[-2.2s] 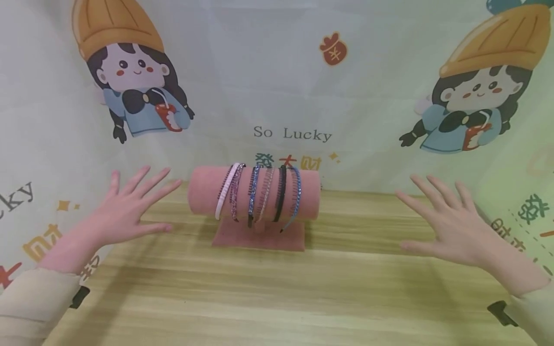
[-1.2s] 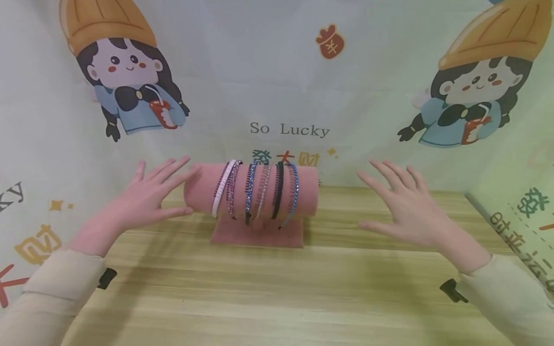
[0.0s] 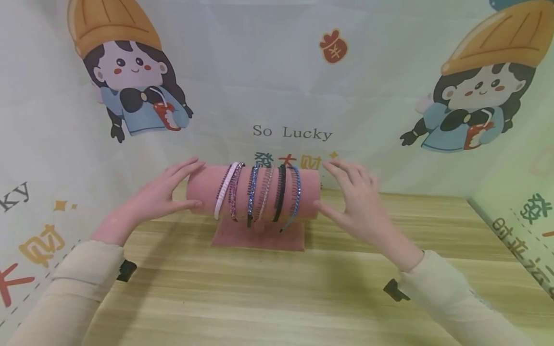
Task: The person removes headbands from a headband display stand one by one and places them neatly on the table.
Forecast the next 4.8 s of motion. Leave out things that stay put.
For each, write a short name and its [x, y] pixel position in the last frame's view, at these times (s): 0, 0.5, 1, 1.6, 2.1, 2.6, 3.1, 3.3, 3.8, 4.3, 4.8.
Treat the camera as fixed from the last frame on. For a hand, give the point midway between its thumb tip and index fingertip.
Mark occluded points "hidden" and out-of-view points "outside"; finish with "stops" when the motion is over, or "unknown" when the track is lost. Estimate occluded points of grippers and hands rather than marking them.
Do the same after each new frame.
blue beaded headband: [299, 191] [299, 191] [299, 191] [298, 188] [300, 182] [304, 183] [310, 177] [312, 175] [320, 164] [331, 159] [334, 156]
right hand: [309, 183] [293, 179] [287, 178] [285, 186] [290, 185] [292, 187] [296, 181] [299, 180] [306, 176] [317, 171] [319, 168]

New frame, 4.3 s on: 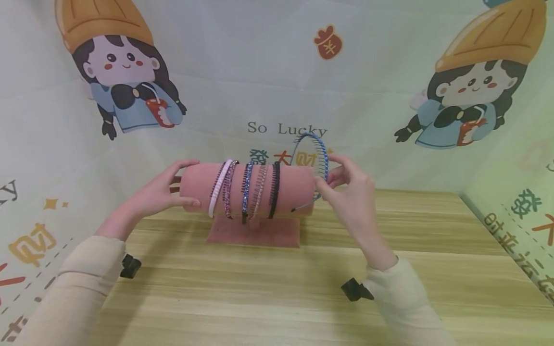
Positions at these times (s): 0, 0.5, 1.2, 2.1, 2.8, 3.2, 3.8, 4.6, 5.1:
blue beaded headband: [325, 156] [328, 153] [333, 151] [346, 135] [359, 130] [364, 133] [366, 141] [360, 149] [356, 151]
right hand: [311, 168] [314, 164] [320, 163] [338, 152] [356, 149] [364, 150] [368, 155] [364, 160] [361, 161]

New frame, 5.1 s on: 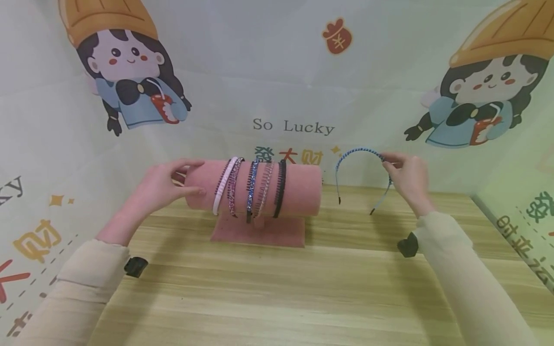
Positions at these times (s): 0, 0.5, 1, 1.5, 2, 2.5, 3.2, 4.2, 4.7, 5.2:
blue beaded headband: [364, 149] [356, 152] [347, 164] [340, 176] [336, 187] [333, 194] [332, 199] [335, 202] stops
right hand: [368, 159] [364, 160] [357, 169] [348, 181] [346, 193] [342, 198] [340, 202] [345, 198] [347, 186] [341, 162]

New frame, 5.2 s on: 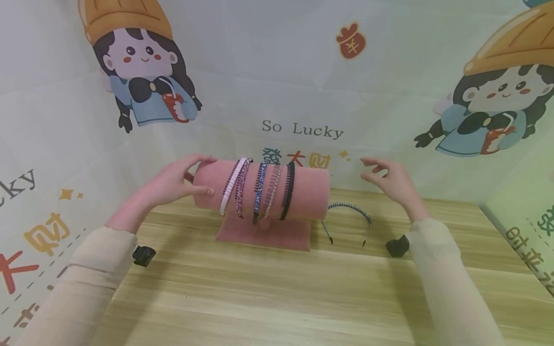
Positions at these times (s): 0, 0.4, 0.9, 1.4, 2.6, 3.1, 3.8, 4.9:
black toothed headband: [290, 190] [290, 190] [290, 190] [290, 190] [290, 190] [290, 190] [289, 189] [305, 183]
right hand: [349, 167] [337, 155] [321, 145] [306, 146] [283, 165] [280, 174] [277, 186] [288, 185]

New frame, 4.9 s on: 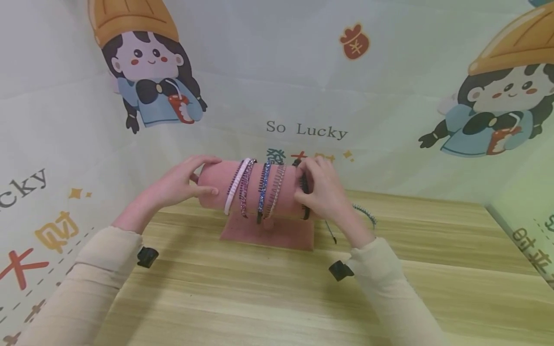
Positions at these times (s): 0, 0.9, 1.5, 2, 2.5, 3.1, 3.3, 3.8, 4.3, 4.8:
black toothed headband: [309, 183] [318, 178] [330, 179] [343, 178] [357, 178] [367, 175] [369, 176] [373, 174] [379, 169] [383, 163]
right hand: [292, 185] [304, 174] [316, 178] [328, 179] [341, 178] [346, 177] [347, 178] [351, 179] [362, 175] [372, 170]

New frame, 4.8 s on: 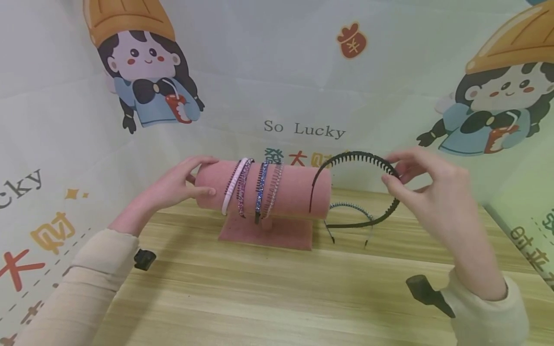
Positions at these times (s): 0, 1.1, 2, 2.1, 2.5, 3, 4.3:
black toothed headband: [380, 161] [397, 131] [403, 136] [403, 138] [401, 152] [402, 165] [394, 204]
right hand: [370, 169] [391, 136] [396, 137] [396, 140] [390, 152] [388, 165] [381, 203]

